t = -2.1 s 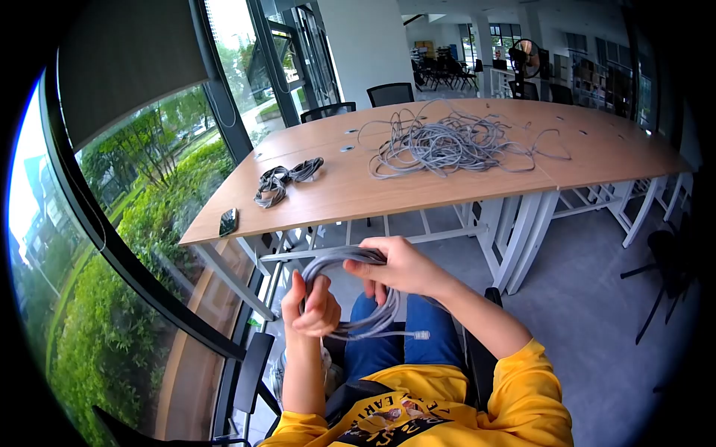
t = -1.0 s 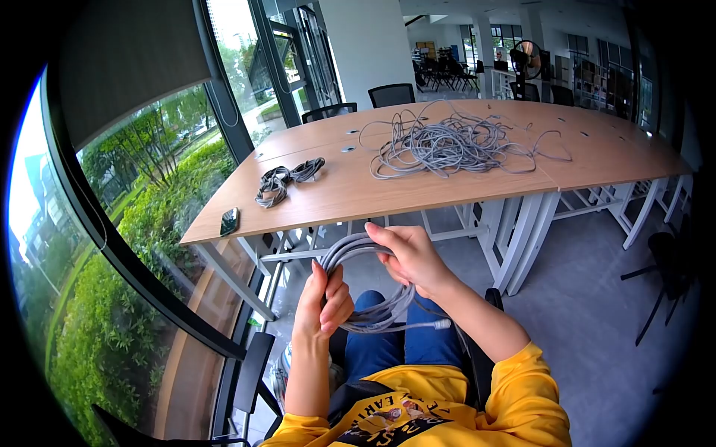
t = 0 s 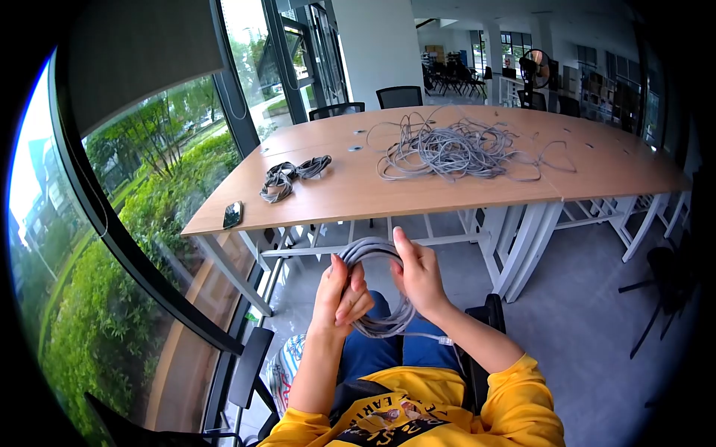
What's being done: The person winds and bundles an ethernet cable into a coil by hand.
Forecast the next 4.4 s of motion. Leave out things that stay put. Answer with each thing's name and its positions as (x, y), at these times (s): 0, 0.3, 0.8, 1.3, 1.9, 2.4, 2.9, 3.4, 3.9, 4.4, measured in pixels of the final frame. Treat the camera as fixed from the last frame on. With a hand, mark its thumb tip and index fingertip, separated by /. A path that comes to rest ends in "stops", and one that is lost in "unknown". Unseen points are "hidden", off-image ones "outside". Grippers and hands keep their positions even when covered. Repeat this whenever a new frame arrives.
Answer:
gray ethernet cable coil: (376, 286) (376, 282) (370, 288) (367, 290) (371, 293) (372, 293) (373, 293) (369, 288) (239, 259) (241, 250)
left hand: (323, 255)/(352, 288) (335, 261)/(379, 267) (333, 273)/(360, 297) (332, 274)/(358, 299) (335, 276)/(359, 302) (336, 276)/(358, 303) (337, 277)/(359, 303) (336, 272)/(354, 289) (208, 253)/(216, 248) (222, 248)/(229, 245)
right hand: (396, 235)/(398, 272) (410, 222)/(403, 238) unknown

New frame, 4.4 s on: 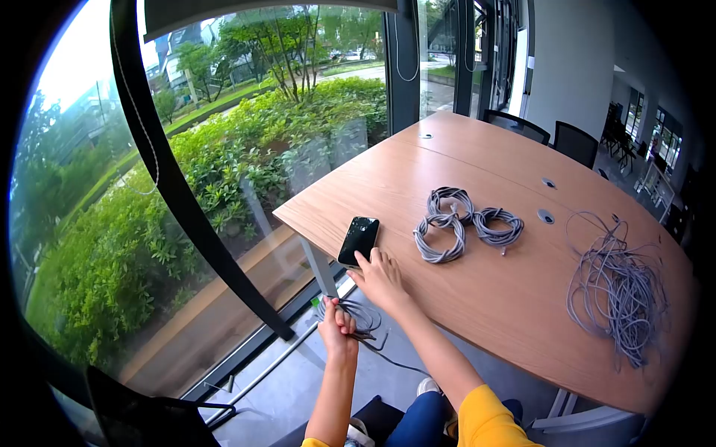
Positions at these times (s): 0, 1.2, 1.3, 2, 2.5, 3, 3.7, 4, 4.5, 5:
gray ethernet cable coil: (350, 317) hidden hidden outside outside outside outside hidden hidden hidden
right hand: (353, 275)/(359, 256) outside unknown

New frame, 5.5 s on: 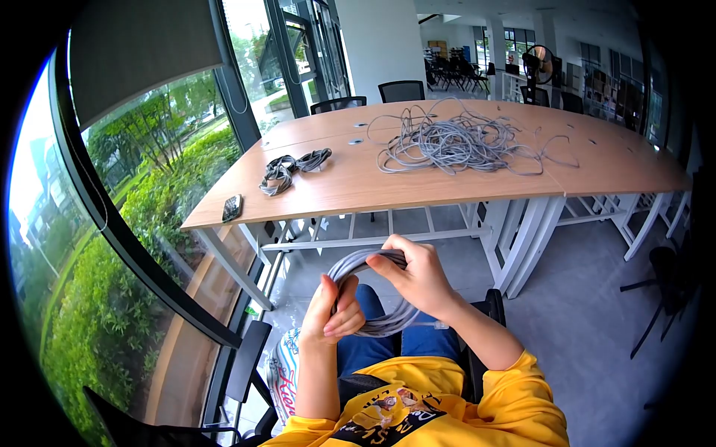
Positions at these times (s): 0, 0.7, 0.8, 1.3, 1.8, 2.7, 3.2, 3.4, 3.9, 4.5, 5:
gray ethernet cable coil: (371, 293) (377, 287) (377, 288) (375, 291) (371, 293) (368, 300) (365, 296) (341, 283) (281, 279) (260, 282) (245, 279)
left hand: (321, 272)/(336, 306) (335, 263)/(355, 301) (335, 262)/(355, 300) (330, 272)/(364, 310) (333, 280)/(360, 319) (317, 276)/(341, 319) (319, 280)/(371, 292) (279, 275)/(326, 241) (224, 285)/(237, 240) (187, 308)/(192, 250) (194, 306)/(192, 256)
right hand: (369, 260)/(384, 263) (370, 258)/(386, 257) (371, 258)/(387, 260) (372, 254)/(383, 252) (376, 265)/(374, 238) (364, 267)/(382, 260) (368, 264)/(376, 250) (382, 255)/(381, 249) (371, 243)/(384, 245) (344, 196)/(365, 199) (378, 245)/(374, 238)

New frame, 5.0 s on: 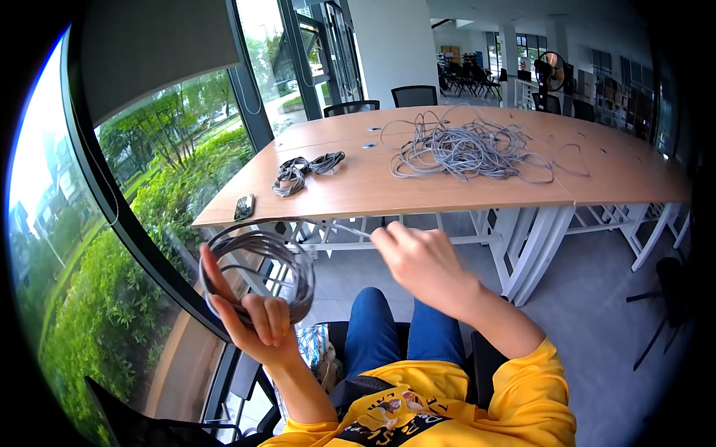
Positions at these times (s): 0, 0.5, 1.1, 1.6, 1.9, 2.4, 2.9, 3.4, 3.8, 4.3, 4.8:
gray ethernet cable coil: (258, 277) (286, 263) (295, 269) (298, 262) (350, 288) (358, 293) (358, 299) (370, 289) (370, 289) (354, 279) (342, 276)
left hand: (206, 301)/(207, 253) (312, 262)/(331, 276) (352, 260)/(345, 278) (312, 254)/(327, 283) (306, 263)/(326, 294) (313, 273)/(325, 309) (309, 294)/(323, 335) (310, 265)/(327, 302) (309, 263)/(319, 308) (291, 256)/(303, 291) (282, 260)/(301, 289)
right hand: (390, 249)/(387, 241) (373, 299)/(367, 291) (361, 303)/(355, 271) (370, 270)/(372, 270) (344, 243)/(358, 238) (337, 257)/(358, 246) (345, 287)/(357, 225) (351, 264)/(375, 260) (344, 267)/(371, 263) (377, 240)/(384, 223) (351, 336)/(369, 311)

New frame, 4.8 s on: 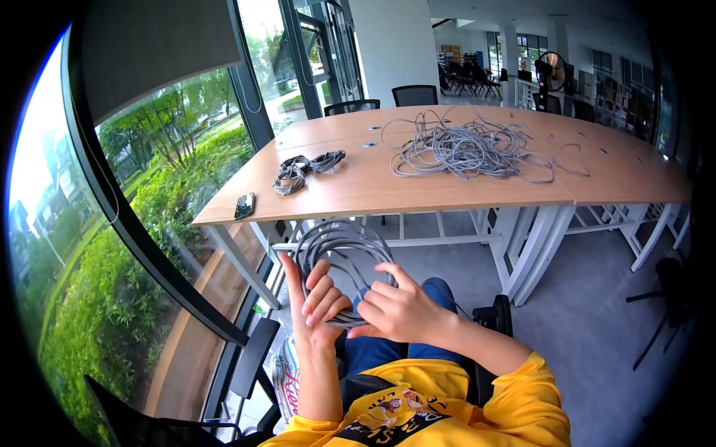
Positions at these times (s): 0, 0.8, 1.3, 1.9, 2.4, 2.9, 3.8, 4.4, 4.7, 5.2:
gray ethernet cable coil: (343, 274) (373, 296) (359, 292) (358, 291) (378, 302) (361, 299) (369, 298) (364, 298) (384, 276) (344, 265)
left hand: (283, 258)/(303, 287) (322, 285)/(331, 317) (311, 291)/(319, 324) (359, 341)/(351, 335) (384, 369)/(372, 355) (326, 335)/(350, 333) (312, 268)/(320, 320) (293, 262)/(331, 306) (332, 244)/(343, 288) (279, 251)/(314, 214)
right hand: (353, 333)/(371, 309) (388, 244)/(394, 235) (381, 258)/(396, 230) (376, 314)/(386, 236) (411, 293)/(366, 250) (350, 308)/(375, 260) (363, 280)/(360, 246) (363, 271)/(373, 254) (387, 247)/(387, 225) (404, 255)/(394, 252)

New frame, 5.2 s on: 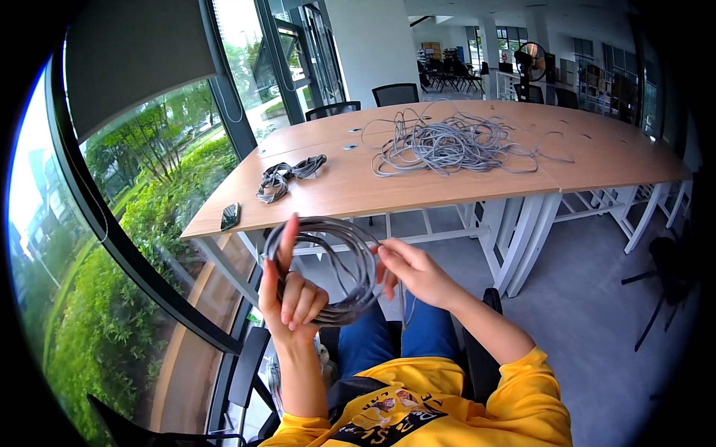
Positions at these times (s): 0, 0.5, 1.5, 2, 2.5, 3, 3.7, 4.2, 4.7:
gray ethernet cable coil: (321, 270) (256, 269) (262, 259) (351, 284) (360, 288) (347, 291) (354, 275) stops
left hand: (256, 261)/(288, 222) (240, 270)/(224, 232) (287, 236)/(302, 267) (302, 248)/(316, 292) (309, 266)/(317, 305) (278, 291)/(300, 326) (306, 264)/(317, 296) (316, 255)/(334, 286) (320, 255)/(329, 287)
right hand: (382, 256)/(373, 254) (383, 262)/(378, 244) (374, 302)/(373, 296) (344, 259)/(367, 244) (340, 271)/(363, 227) (367, 238)/(350, 245) (351, 247)/(379, 250) (351, 264)/(374, 258) (357, 247)/(372, 248)

